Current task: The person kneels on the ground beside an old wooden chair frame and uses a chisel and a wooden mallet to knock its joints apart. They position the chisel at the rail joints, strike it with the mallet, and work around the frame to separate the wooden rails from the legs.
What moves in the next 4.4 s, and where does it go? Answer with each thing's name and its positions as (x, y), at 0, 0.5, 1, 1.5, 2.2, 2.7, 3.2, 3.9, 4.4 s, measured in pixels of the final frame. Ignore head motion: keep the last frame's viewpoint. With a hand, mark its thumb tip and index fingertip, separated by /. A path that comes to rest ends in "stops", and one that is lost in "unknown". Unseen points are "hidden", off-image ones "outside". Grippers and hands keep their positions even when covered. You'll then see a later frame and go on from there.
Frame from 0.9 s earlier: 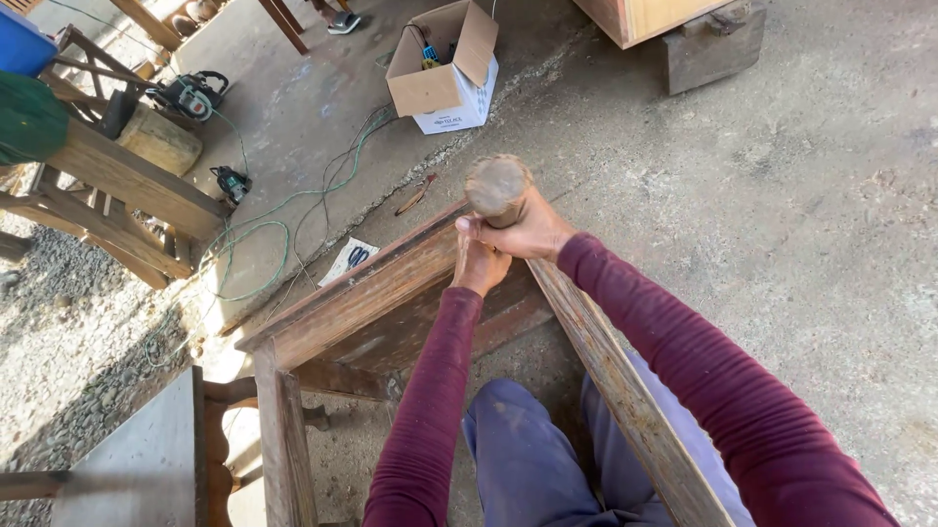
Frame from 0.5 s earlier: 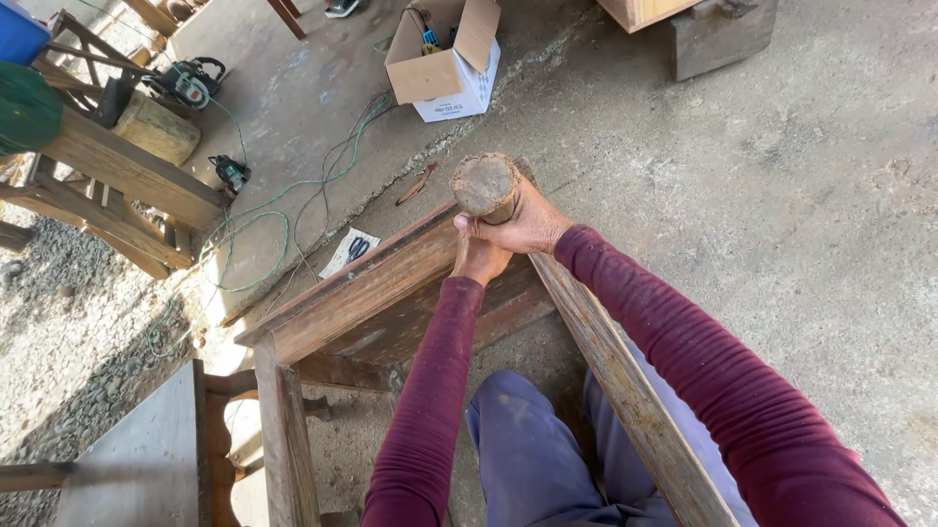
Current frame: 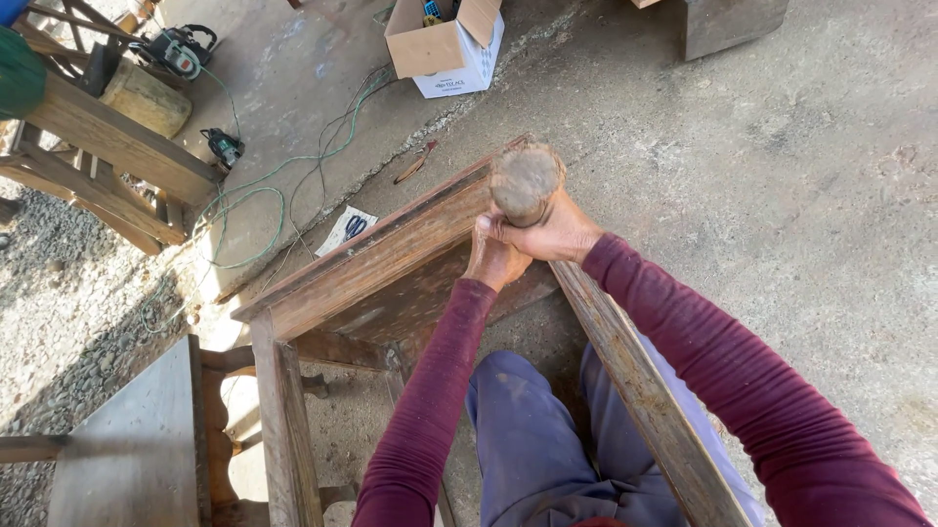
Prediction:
chisel with thick round wooden handle: (525, 190) (552, 242) (497, 213) (561, 288) (522, 223) (561, 264) (698, 377) (495, 141) (524, 154)
left hand: (539, 229)/(533, 197) (548, 267)/(561, 239) (524, 235)/(522, 208) (579, 317)/(581, 279) (535, 263)/(528, 226) (552, 277)/(562, 256) (628, 389)/(637, 361) (521, 203)/(504, 166) (544, 214)/(532, 176)
right hand: (484, 228)/(496, 213) (507, 284)/(518, 265) (469, 242)/(477, 191) (513, 327)/(521, 283) (482, 271)/(494, 242) (513, 308)/(525, 284) (585, 412)/(619, 407) (467, 193)/(482, 181) (490, 203)/(505, 169)

